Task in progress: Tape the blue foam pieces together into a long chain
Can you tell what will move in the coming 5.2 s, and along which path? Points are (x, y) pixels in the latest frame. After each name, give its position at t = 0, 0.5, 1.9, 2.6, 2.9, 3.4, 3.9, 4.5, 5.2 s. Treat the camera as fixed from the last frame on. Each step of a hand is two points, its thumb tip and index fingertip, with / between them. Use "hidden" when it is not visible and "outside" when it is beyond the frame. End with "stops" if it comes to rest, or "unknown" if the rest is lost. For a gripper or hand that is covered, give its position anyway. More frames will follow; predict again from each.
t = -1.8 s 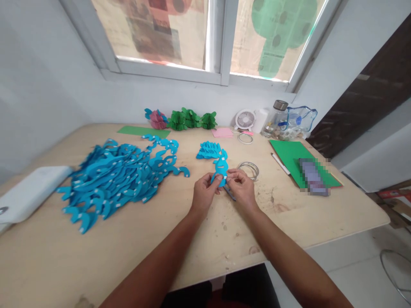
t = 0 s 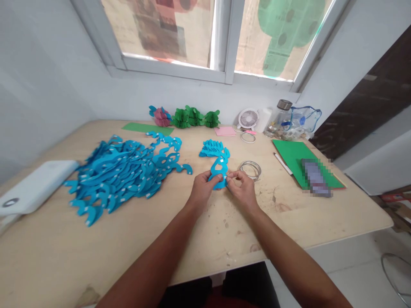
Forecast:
curved blue foam piece: (218, 175) (219, 175) (226, 181) (222, 178) (217, 177) (219, 178) (188, 170) stops
small thread snips: hidden hidden (234, 192) (230, 187) (223, 182) (226, 184) (230, 185) (229, 179) (237, 166)
left hand: (226, 177)/(224, 176) (224, 177)/(224, 176) (226, 177)/(227, 176) (224, 176)/(223, 177) (219, 171)/(216, 175) (221, 172)/(220, 178) (188, 162)/(189, 167) (208, 175)/(208, 173) (216, 187)/(219, 185)
right hand: (230, 179)/(227, 181) (229, 180)/(228, 182) (230, 176)/(231, 180) (224, 180)/(227, 185) (220, 186)/(224, 191) (221, 184)/(226, 192) (234, 174)/(231, 179) (229, 185)/(229, 180) (240, 169)/(239, 174)

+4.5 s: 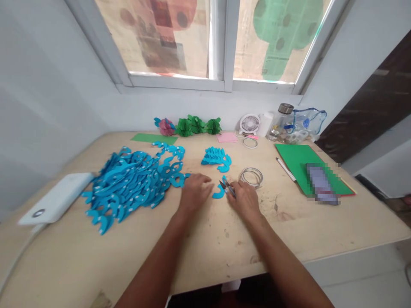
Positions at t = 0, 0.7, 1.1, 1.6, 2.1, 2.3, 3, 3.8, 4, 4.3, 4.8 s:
curved blue foam piece: (219, 194) (222, 191) (221, 185) (228, 191) (228, 194) (226, 196) (218, 191) (227, 194) (215, 194) hidden hidden
small thread snips: (229, 189) (235, 177) (231, 185) (235, 190) (234, 192) (234, 192) stops
thin roll of tape: (250, 179) (250, 179) (250, 179) (250, 179) (250, 179) (250, 179) (250, 181) (238, 187) (233, 187) (233, 185) (227, 185)
left hand: (209, 184)/(209, 183) (217, 196)/(220, 194) (220, 189)/(218, 186) (226, 194)/(224, 193) (228, 195)/(228, 186) (226, 192)/(226, 187) (220, 188)/(220, 174) (226, 193)/(230, 189) (219, 186)/(220, 186) (212, 184)/(215, 177) (227, 191)/(232, 185)
right hand: (230, 193)/(230, 189) (240, 179)/(239, 183) (233, 188)/(233, 188) (237, 182)/(232, 187) (231, 185)/(234, 194) (230, 187)/(231, 195) (264, 192)/(257, 183) (234, 193)/(229, 181) (240, 187)/(235, 177) (241, 185)/(237, 175) (233, 184)/(227, 172)

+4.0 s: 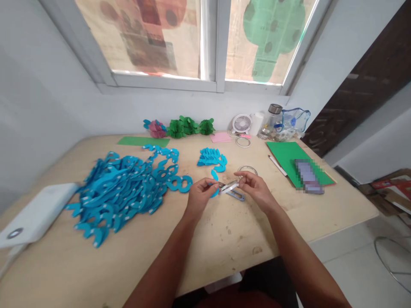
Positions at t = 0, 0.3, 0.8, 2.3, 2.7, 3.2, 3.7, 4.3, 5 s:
small thread snips: (232, 193) (232, 193) (232, 193) (235, 180) (232, 181) (230, 183) stops
thin roll of tape: (231, 186) (232, 183) (226, 185) (214, 193) (215, 192) (218, 193) stops
left hand: (218, 186)/(219, 186) (212, 185)/(213, 177) (228, 190)/(231, 184) (215, 182)/(214, 187) (218, 181)/(216, 187) (220, 182)/(218, 187) stops
right hand: (239, 186)/(234, 176) (240, 183)/(236, 174) (233, 183)/(227, 172) (237, 182)/(235, 186) (237, 180)/(230, 190) (232, 183)/(225, 189) stops

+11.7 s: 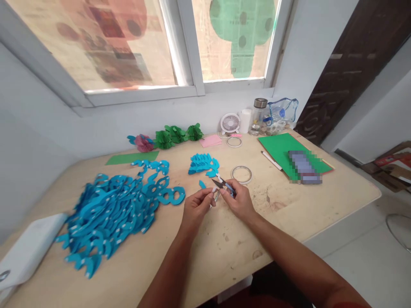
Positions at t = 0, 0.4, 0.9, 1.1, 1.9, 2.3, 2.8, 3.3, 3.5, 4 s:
small thread snips: (224, 186) (232, 180) (235, 178) (236, 178) (218, 195) (216, 197) stops
thin roll of tape: (213, 197) (211, 189) (222, 183) (226, 181) stops
left hand: (214, 195)/(216, 193) (224, 192)/(226, 187) (237, 189)/(239, 190) (239, 186)/(241, 190) (206, 190)/(207, 189) (206, 191)/(205, 193) (199, 190)/(199, 191) (205, 193)/(200, 187) (200, 191)/(194, 186) (203, 195)/(199, 179)
right hand: (221, 191)/(222, 187) (229, 185)/(231, 182) (232, 183)/(233, 180) (233, 183)/(233, 180) (217, 201)/(218, 195) (215, 204)/(215, 198) (214, 204)/(215, 199) stops

